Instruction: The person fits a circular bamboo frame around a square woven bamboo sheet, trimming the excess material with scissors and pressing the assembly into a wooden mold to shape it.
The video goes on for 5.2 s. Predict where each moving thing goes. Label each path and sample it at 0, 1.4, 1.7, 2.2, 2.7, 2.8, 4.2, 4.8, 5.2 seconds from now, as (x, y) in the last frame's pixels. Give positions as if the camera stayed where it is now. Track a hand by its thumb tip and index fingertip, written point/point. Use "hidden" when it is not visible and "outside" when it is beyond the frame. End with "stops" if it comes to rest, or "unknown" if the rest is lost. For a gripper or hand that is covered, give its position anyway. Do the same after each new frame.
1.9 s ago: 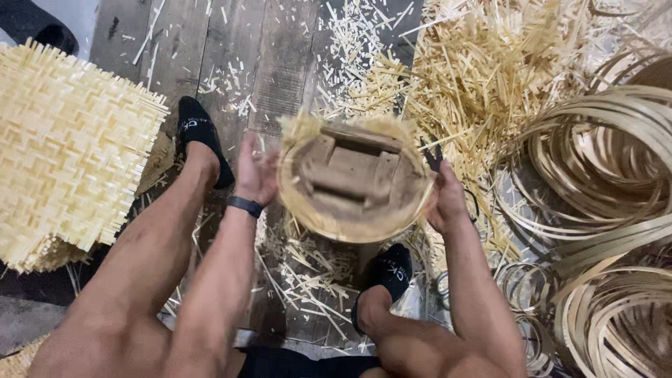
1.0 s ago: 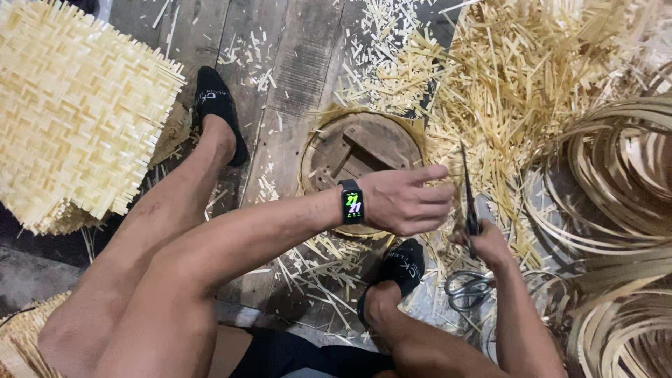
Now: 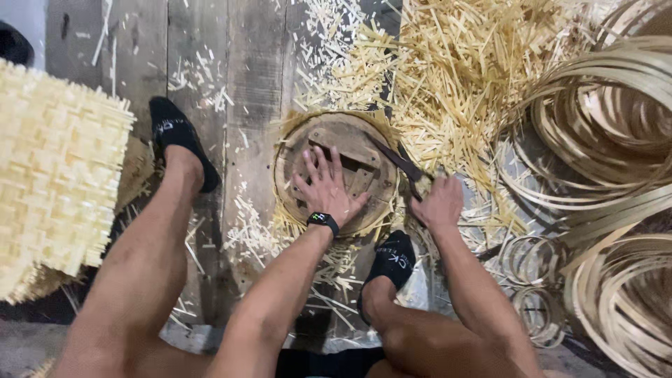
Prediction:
round wooden mold: (336, 173) (341, 183) (338, 181) (341, 185) (341, 186) (335, 185) (329, 189) (335, 188) (334, 187)
large black scissors: (410, 170) (390, 147) (409, 160) (390, 147) (382, 144) (400, 150) (393, 150) (399, 157) (406, 159)
round woven bamboo tray: (336, 174) (341, 183) (338, 181) (341, 185) (341, 186) (335, 185) (329, 189) (335, 188) (334, 187)
left hand: (367, 196)/(330, 146) (382, 176)/(328, 151) (378, 199)/(345, 151) (371, 218)/(355, 160) (357, 235)/(367, 177) (345, 235)/(365, 184) (333, 240)/(351, 198) (363, 217)/(333, 162) (359, 222)/(362, 169)
right hand: (413, 193)/(436, 186) (402, 171)/(430, 153) (414, 181)/(436, 175) (404, 165)/(432, 160) (405, 161)/(429, 159) (422, 171)/(437, 163) (425, 175)/(435, 166) (424, 185)/(441, 176) (426, 177)/(433, 169)

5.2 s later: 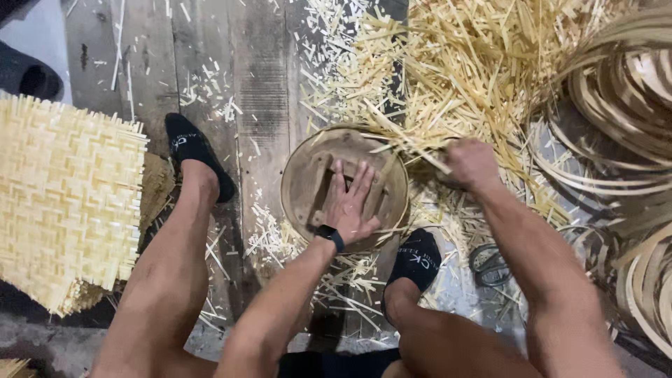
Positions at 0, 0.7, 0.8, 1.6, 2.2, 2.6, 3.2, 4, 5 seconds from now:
round wooden mold: (344, 189) (345, 197) (345, 196) (347, 194) (351, 195) (340, 190) (339, 182) (331, 173) (435, 181)
large black scissors: (420, 152) (398, 145) (388, 143) (461, 109) (449, 115) stops
round woven bamboo tray: (344, 189) (345, 197) (345, 196) (347, 194) (352, 193) (339, 189) (331, 185) (307, 186) (256, 154)
left hand: (374, 222)/(371, 169) (356, 239)/(381, 194) (357, 239)/(382, 194) (351, 148)/(348, 150) (359, 131)/(348, 135) (287, 171)/(284, 175) (304, 220)/(307, 225) (299, 211)/(309, 213) (293, 188)/(298, 183)
right hand: (444, 169)/(451, 159) (419, 167)/(442, 148) (412, 160)/(430, 138) (451, 167)/(471, 154) (399, 180)/(406, 184) (398, 201)/(401, 203) (398, 204)/(404, 206) (356, 214)/(361, 183) (517, 184)/(481, 159)

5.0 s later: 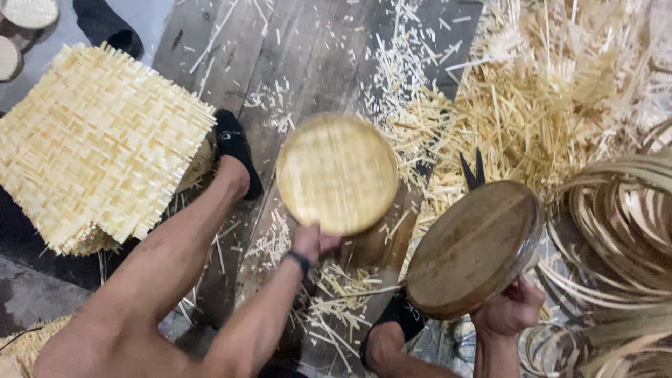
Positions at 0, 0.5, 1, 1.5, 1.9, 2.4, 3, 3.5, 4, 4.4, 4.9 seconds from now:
round wooden mold: (472, 249) (397, 214) (391, 222) hidden hidden hidden hidden hidden hidden hidden hidden
round woven bamboo tray: (337, 174) (303, 6) (303, 6) (303, 6) (303, 6) (303, 6) (303, 6) (303, 6) (303, 6) (303, 6) hidden
square woven bamboo sheet: (103, 145) (115, 134) (159, 86) (372, 209) (373, 211) (372, 202) (372, 200) (377, 213) (366, 212) (380, 208) (366, 238)
left hand: (316, 214)/(319, 212) (226, 160)/(194, 124) (169, 144)/(162, 133) (325, 258)/(324, 251) (309, 208)/(302, 209) (313, 212)/(307, 212) (314, 204)/(303, 193) (365, 251)/(362, 208) (358, 255)/(350, 213) (369, 244)/(364, 211) (379, 220)/(373, 201)
right hand: (529, 276)/(501, 246) (460, 226)/(437, 203) (423, 268)/(412, 267) (417, 242)/(425, 246) (420, 241)/(424, 241) (359, 247)/(368, 216) (362, 242)/(372, 213) (454, 243)/(473, 227) outside outside (565, 263)/(574, 249)

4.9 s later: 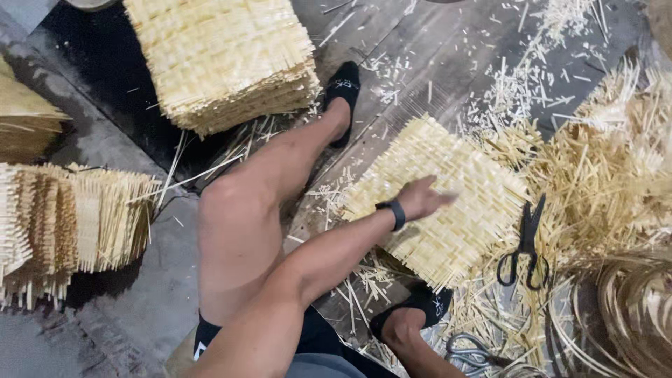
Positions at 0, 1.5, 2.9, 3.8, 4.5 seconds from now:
square woven bamboo sheet: (436, 200) (449, 206) stops
circular bamboo hoop: hidden (468, 210) (462, 205) (437, 207) (436, 209)
left hand: (448, 192)/(437, 178) (424, 140)/(415, 157) (395, 156)/(403, 159) (382, 177)/(381, 173) (382, 180)/(381, 175)
right hand: (613, 278)/(622, 271) (571, 233)/(545, 250) (525, 241)/(524, 240) (492, 240)/(498, 238) (490, 244)/(492, 244)

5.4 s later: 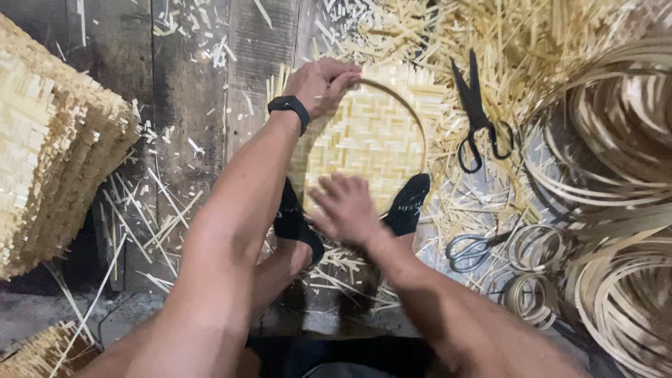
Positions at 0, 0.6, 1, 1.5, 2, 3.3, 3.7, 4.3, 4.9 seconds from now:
large black scissors: (477, 118) (477, 118) (477, 118) (477, 118) (477, 118) (477, 118) (477, 118) (464, 129) (462, 217)
square woven bamboo sheet: (362, 147) (348, 158) (349, 158) (347, 154) (353, 160) (346, 173) (343, 168) (342, 176) (347, 166)
circular bamboo hoop: (359, 152) (348, 160) (349, 159) (347, 157) (353, 161) (348, 173) (343, 168) (344, 176) (348, 166)
left hand: (355, 72)/(357, 71) (352, 72)/(338, 91) (316, 74)/(307, 87) (267, 124)/(255, 117) (263, 125)/(268, 135) (300, 146)/(272, 137) (329, 124)/(310, 106) (387, 187)/(312, 143) (388, 199)/(358, 126)
right hand: (320, 202)/(319, 178) (407, 88)/(403, 100) (411, 98)/(405, 125) (468, 118)/(467, 133) (441, 190)/(446, 185) (397, 175)/(410, 160) (392, 191)/(397, 184) (446, 172)/(477, 150) (474, 216)/(476, 217)

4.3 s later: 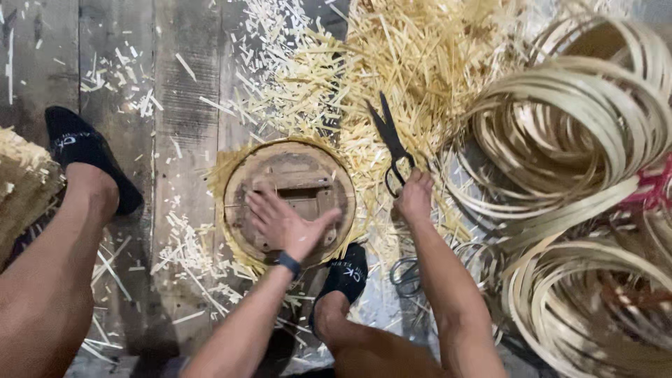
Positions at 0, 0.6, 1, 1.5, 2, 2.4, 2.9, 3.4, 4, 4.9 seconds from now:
round wooden mold: (289, 202) (292, 192) (288, 191) (288, 194) (293, 198) (294, 201) (304, 211) (307, 209) (297, 212) (278, 208)
large black scissors: (397, 150) (408, 226) (396, 157) (369, 201) (371, 182) (366, 177) (384, 178) (373, 174) (347, 173) (340, 172)
square woven bamboo sheet: (287, 202) (291, 192) (288, 191) (287, 195) (291, 199) (296, 201) (307, 211) (310, 209) (300, 212) (280, 208)
circular bamboo hoop: (289, 202) (292, 192) (288, 191) (287, 195) (294, 199) (296, 201) (307, 211) (310, 209) (300, 212) (280, 208)
left hand: (333, 207)/(259, 176) (337, 219)/(298, 157) (334, 217)/(295, 158) (338, 211)/(287, 160) (338, 221)/(296, 164) (330, 236)/(306, 170) (314, 261)/(328, 192) (339, 232)/(307, 176) (322, 254)/(320, 196) (317, 229)/(285, 193)
right hand: (399, 191)/(421, 167) (429, 227)/(432, 228) (389, 172)/(398, 186) (370, 227)/(393, 218) (380, 209)/(396, 201) (381, 196)/(396, 190) (394, 196)/(407, 190) (386, 199)/(402, 183) (370, 187)/(384, 188) (364, 190)/(377, 188)

